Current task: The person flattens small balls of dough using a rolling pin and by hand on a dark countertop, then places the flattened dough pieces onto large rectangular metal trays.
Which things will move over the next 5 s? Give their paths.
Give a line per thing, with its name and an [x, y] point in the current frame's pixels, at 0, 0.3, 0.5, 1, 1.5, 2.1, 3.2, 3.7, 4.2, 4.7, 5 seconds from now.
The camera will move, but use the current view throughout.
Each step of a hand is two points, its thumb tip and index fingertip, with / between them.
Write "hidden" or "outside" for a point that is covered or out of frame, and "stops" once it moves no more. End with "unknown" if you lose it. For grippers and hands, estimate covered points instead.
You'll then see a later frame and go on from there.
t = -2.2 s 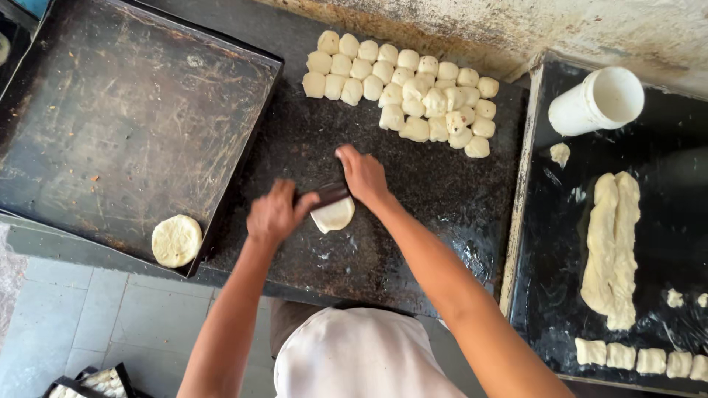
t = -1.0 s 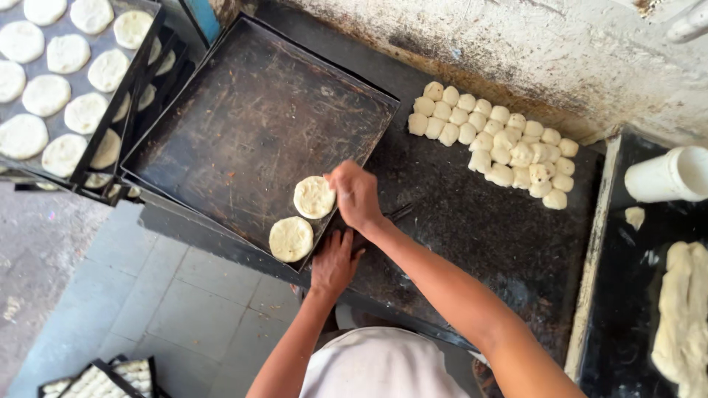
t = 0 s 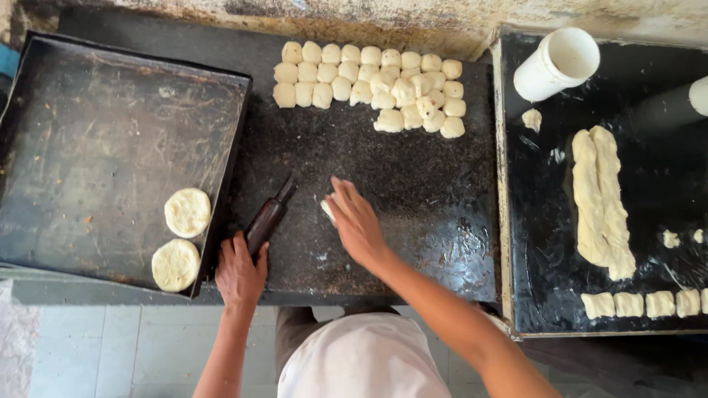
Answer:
dark wooden rolling pin: [264, 223] [263, 223] [259, 218] [317, 223] [309, 236] [256, 222] [259, 217] [265, 225] [278, 204] [312, 196] [299, 232]
pale dough piece: [330, 208] [324, 210] [320, 212] [323, 219] [321, 210] [183, 153] [198, 154] stops
pale dough piece: [388, 121] [388, 121] [388, 121] [388, 121] [388, 121] [388, 121] [341, 190] [310, 197] [325, 212] [323, 216] [321, 216]
left hand: [264, 243]/[239, 233] [264, 243]/[239, 233] [265, 244]/[239, 233] [313, 237]/[290, 220] [305, 254]/[286, 235] [256, 243]/[233, 231] [263, 240]/[236, 229] [266, 241]/[240, 233] [284, 222]/[258, 217] [303, 194]/[277, 190] [293, 253]/[274, 235]
right hand: [337, 217]/[330, 197] [317, 206]/[302, 193] [315, 258]/[316, 203] [333, 185]/[328, 177] [338, 205]/[339, 188] [184, 159]/[192, 163] [351, 204]/[341, 191] [314, 200]/[299, 188] [304, 253]/[306, 216] [330, 157]/[328, 155] [336, 206]/[343, 185]

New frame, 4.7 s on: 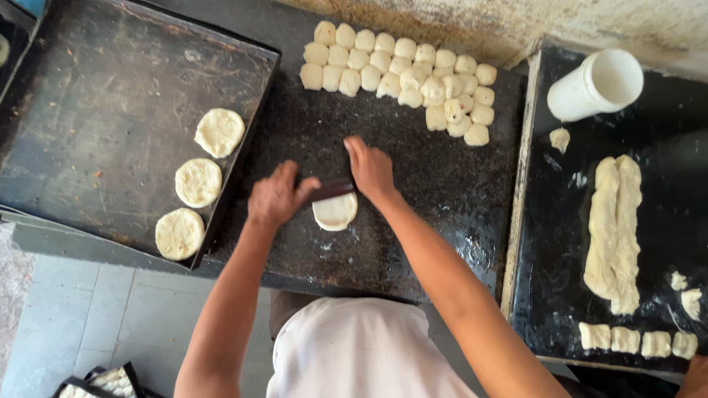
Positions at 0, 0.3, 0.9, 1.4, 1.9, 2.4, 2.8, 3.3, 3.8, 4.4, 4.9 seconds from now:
dark wooden rolling pin: [329, 190] [311, 225] [265, 207] [265, 210] [279, 208] [273, 208] stops
pale dough piece: [334, 210] [333, 211] [219, 95] [240, 85] stops
speckled dough piece: [454, 109] [454, 109] [454, 109] [454, 109] [454, 109] [454, 109] [454, 109] [454, 109] [373, 174] [334, 195] [335, 211]
left hand: [321, 188]/[295, 180] [302, 245]/[286, 225] [263, 227]/[240, 214] [258, 227]/[239, 209] [277, 227]/[253, 214] [277, 223]/[251, 216] [276, 223]/[251, 216] [275, 225]/[249, 219] [274, 226]/[248, 220] [270, 230]/[247, 220] [269, 231]/[247, 218]
right hand: [351, 154]/[349, 151] [352, 205]/[362, 184] [226, 87]/[223, 86] [237, 110]/[244, 109] [459, 116]/[462, 109] [437, 136]/[437, 134] [473, 287]/[472, 284] [449, 149]/[457, 141] [384, 180]/[383, 161] [349, 207]/[329, 188] [337, 209]/[314, 194]

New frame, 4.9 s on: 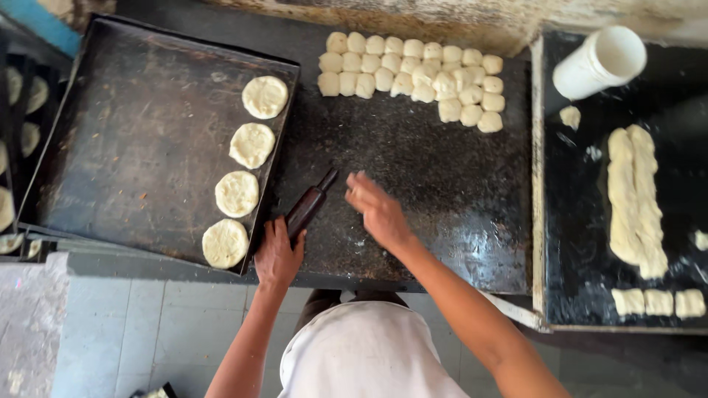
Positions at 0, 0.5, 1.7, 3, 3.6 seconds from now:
speckled dough piece: [362, 207] [365, 224] [337, 237] [179, 228] [179, 228]
pale dough piece: [449, 109] [449, 109] [449, 109] [450, 107] [382, 207]
left hand: [303, 231]/[282, 220] [315, 225]/[294, 211] [303, 235]/[281, 220] [308, 236]/[285, 223] [313, 230]/[287, 223]
right hand: [366, 204]/[343, 192] [330, 253]/[349, 218] [308, 236]/[310, 232] [437, 127]/[448, 104] [391, 222]/[401, 196]

